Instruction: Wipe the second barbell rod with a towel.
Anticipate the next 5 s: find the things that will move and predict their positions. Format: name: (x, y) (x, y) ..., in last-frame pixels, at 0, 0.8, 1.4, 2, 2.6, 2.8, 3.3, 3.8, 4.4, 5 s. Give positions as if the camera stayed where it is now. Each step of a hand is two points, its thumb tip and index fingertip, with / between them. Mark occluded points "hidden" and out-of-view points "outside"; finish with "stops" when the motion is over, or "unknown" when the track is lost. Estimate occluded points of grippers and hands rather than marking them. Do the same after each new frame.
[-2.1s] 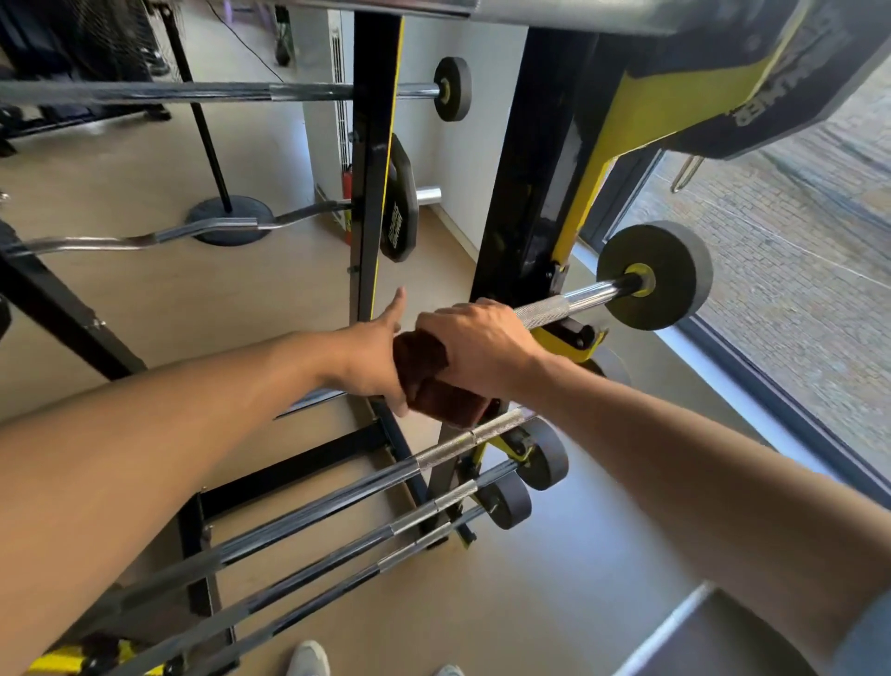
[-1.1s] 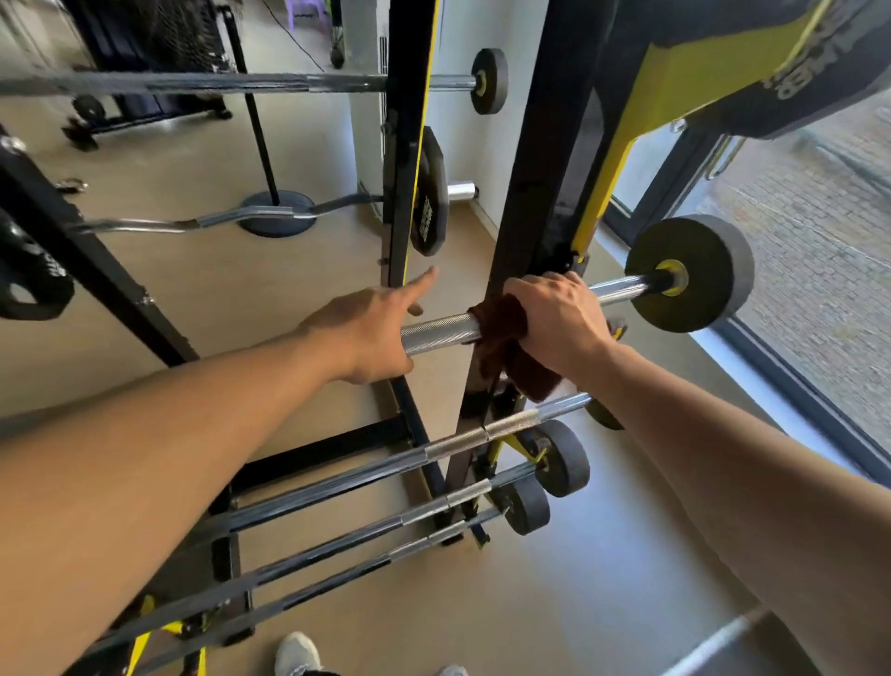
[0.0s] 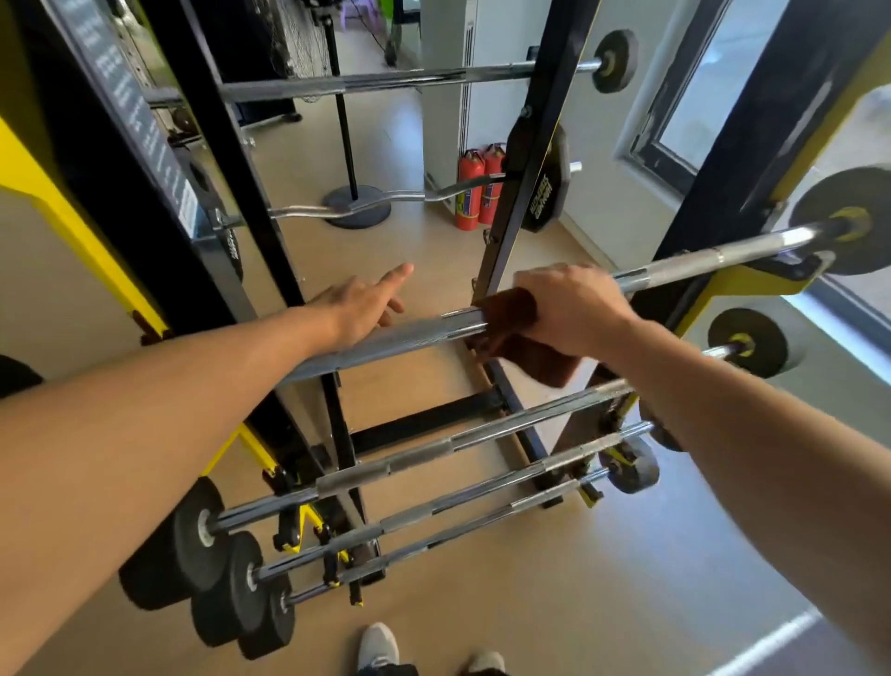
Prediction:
reddish-brown towel: (521, 334) (368, 365) (393, 348) (471, 335) (262, 417) (290, 394) (301, 425) (257, 505) (56, 406) (158, 453)
left hand: (408, 259)/(406, 316) (315, 247)/(334, 279) (295, 214)/(314, 232) (315, 215)/(318, 248) (327, 282)/(323, 273) (347, 321)/(341, 336) (350, 369)/(354, 352) (261, 381)/(262, 378) (89, 294)/(67, 274) (109, 260)/(129, 309)
right hand: (515, 319)/(519, 305) (366, 362)/(371, 336) (392, 357)/(402, 330) (469, 338)/(468, 316) (274, 434)/(247, 343) (308, 416)/(304, 382) (324, 404)/(332, 388) (271, 479)/(274, 447) (51, 435)/(112, 336) (67, 479)/(120, 410)

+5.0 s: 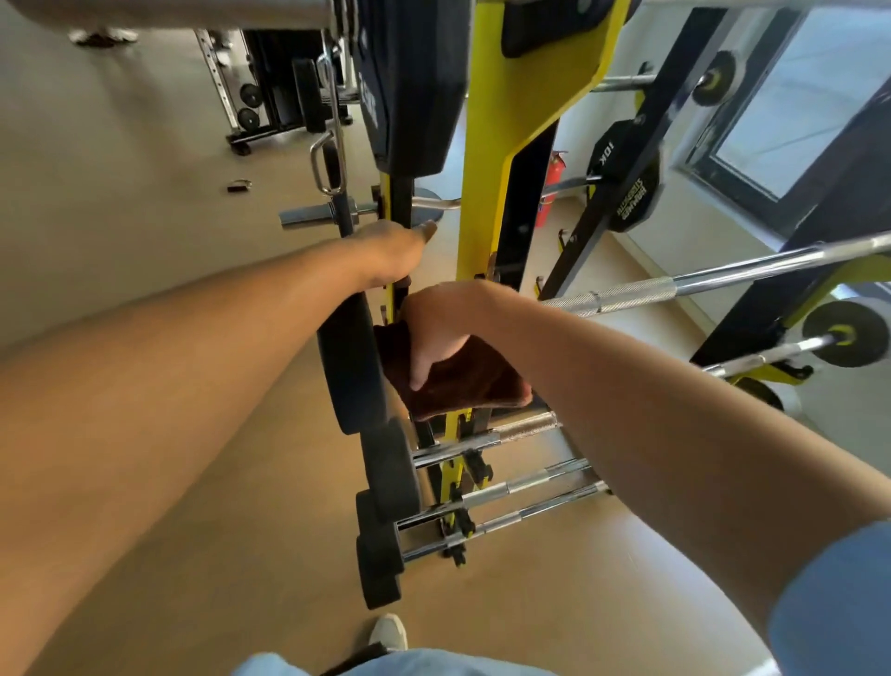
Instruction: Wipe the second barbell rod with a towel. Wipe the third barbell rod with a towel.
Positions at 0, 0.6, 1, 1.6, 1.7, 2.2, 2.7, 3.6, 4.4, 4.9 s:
reddish-brown towel: (459, 374) (457, 388) (399, 345) (426, 363) (428, 362) (686, 403) (788, 416) (867, 388) (811, 346) (792, 358)
left hand: (434, 218)/(412, 263) (442, 224)/(420, 273) (446, 238)/(426, 283) (470, 339)/(433, 331) (471, 342)/(440, 320) (711, 408)/(718, 364) (829, 409)/(802, 367) (856, 350)/(850, 328) (794, 347)/(789, 330) (789, 400)/(753, 343)
right hand: (408, 386)/(413, 342) (417, 381)/(417, 353) (404, 344)/(398, 320) (409, 429)/(430, 358) (418, 431)/(441, 370) (544, 474)/(557, 434) (782, 446)/(781, 414) (878, 403)/(877, 412) (827, 365)/(813, 321) (801, 357)/(793, 344)

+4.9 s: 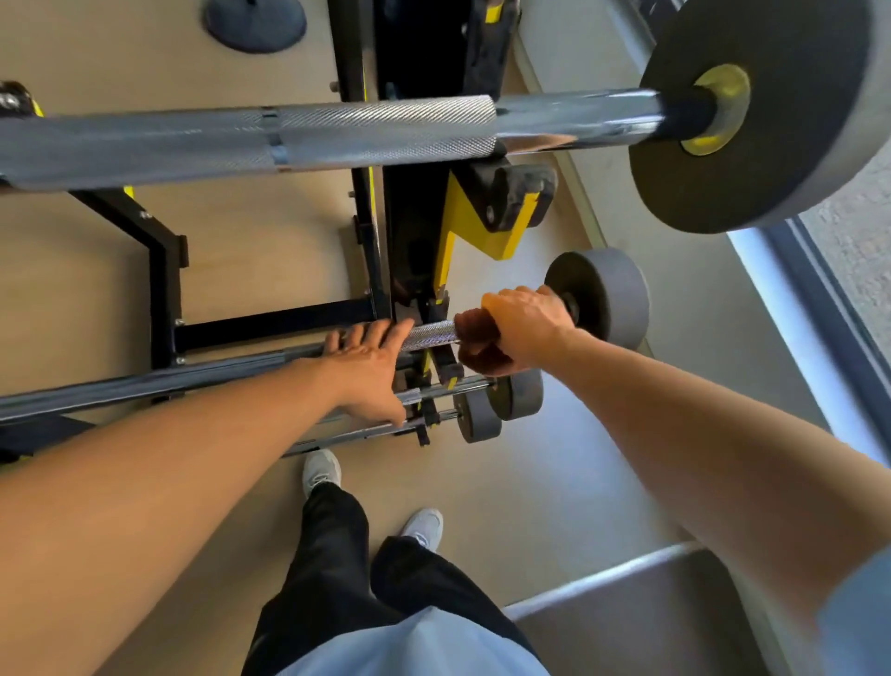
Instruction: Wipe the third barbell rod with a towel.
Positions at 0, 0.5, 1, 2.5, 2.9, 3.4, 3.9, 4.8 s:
reddish-brown towel: (479, 340) (469, 327) (344, 377) (325, 387) (295, 361) (364, 348) (368, 346) (306, 373)
left hand: (403, 419)/(407, 312) (404, 333)/(406, 320) (340, 325)/(370, 334) (219, 450)/(233, 339) (214, 448)/(234, 341) (208, 443)/(231, 342) (240, 446)/(232, 342) (232, 393)/(232, 360)
right hand: (493, 341)/(490, 317) (468, 360)/(460, 311) (331, 440)/(382, 342) (334, 363)/(326, 333) (295, 373)/(292, 339) (364, 364)/(360, 330) (379, 356)/(375, 324) (306, 386)/(311, 338)

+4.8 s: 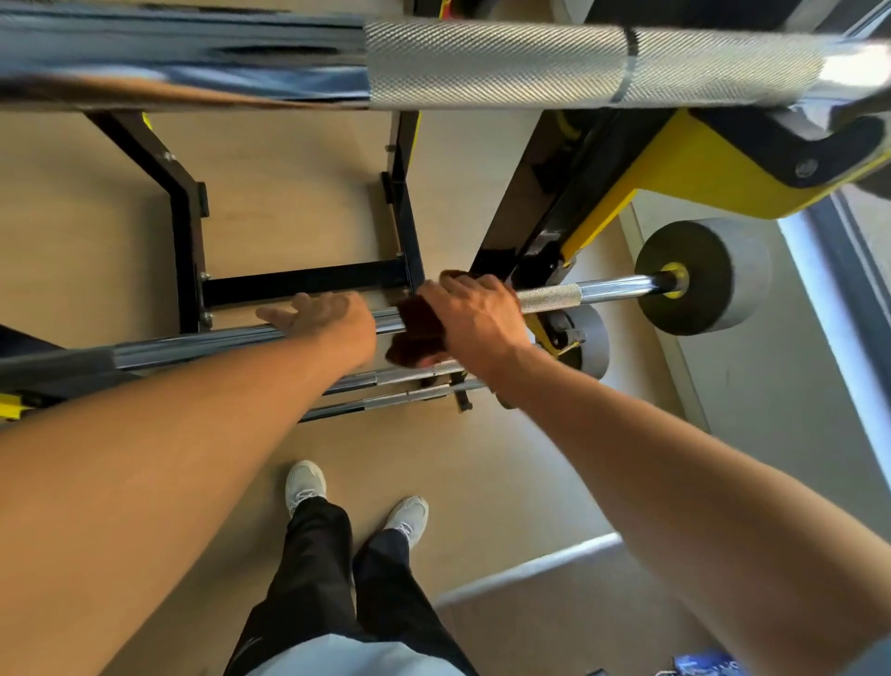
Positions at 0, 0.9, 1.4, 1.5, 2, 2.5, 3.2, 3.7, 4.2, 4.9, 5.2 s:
reddish-brown towel: (420, 332) (464, 310) (480, 317) (454, 315) (417, 341) (53, 407) (31, 402) (241, 368) outside outside (130, 373)
left hand: (340, 349)/(332, 315) (344, 335)/(339, 321) (346, 332)/(343, 321) (347, 332)/(346, 321) (187, 395)/(150, 292) outside outside outside outside outside outside
right hand: (421, 345)/(426, 296) (466, 317)/(464, 293) (481, 316)/(480, 291) (457, 318)/(452, 293) (412, 329)/(417, 312) (50, 392)/(34, 345) (37, 395)/(28, 351) (229, 370)/(234, 329) outside outside (118, 395)/(137, 345)

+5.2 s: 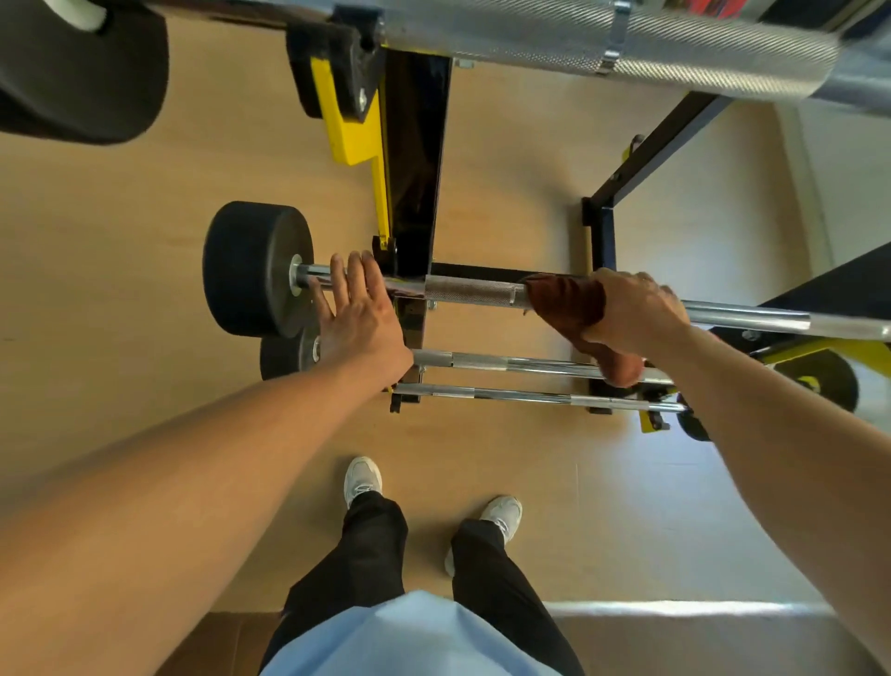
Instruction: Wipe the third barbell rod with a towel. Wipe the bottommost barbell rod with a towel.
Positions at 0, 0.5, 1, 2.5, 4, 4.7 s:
reddish-brown towel: (578, 315) (528, 288) (352, 300) (338, 330) (667, 480) (648, 389)
left hand: (401, 343)/(365, 248) (449, 325)/(431, 314) (327, 259)/(333, 256) (269, 180)/(279, 215) (683, 458)/(655, 438) (634, 354)/(622, 347)
right hand: (568, 330)/(584, 296) (545, 300)/(543, 285) (378, 302)/(378, 277) (318, 292)/(326, 279) (668, 490)/(660, 462) (647, 402)/(668, 347)

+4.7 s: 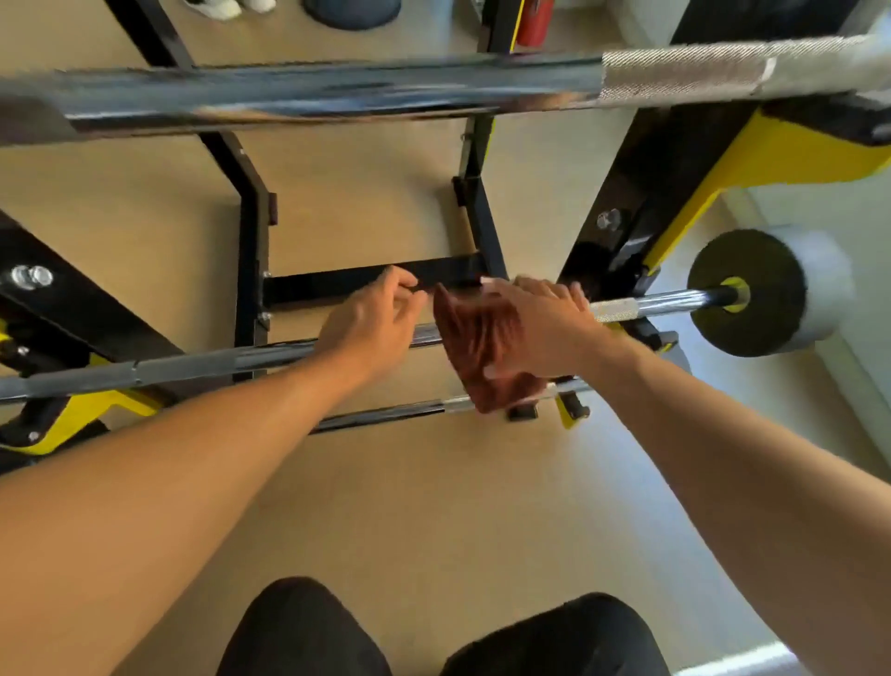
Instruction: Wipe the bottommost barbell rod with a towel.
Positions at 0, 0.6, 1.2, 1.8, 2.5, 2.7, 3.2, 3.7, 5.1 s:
reddish-brown towel: (483, 346) (410, 344) (476, 342) (481, 341) (431, 361) (453, 337) (252, 380) (373, 366) (475, 352)
left hand: (424, 288)/(417, 286) (403, 273)/(403, 285) (404, 280)/(394, 303) (339, 277)/(345, 302) (331, 262)/(348, 302) (326, 260)/(340, 297) (173, 269)/(218, 301) (339, 264)/(339, 302) (485, 257)/(465, 278)
right hand: (481, 366)/(498, 273) (413, 350)/(411, 320) (470, 336)/(480, 319) (476, 336)/(486, 318) (424, 346)/(435, 327) (448, 341)/(463, 323) (243, 363)/(255, 346) (369, 348)/(374, 328) (475, 323)/(482, 311)

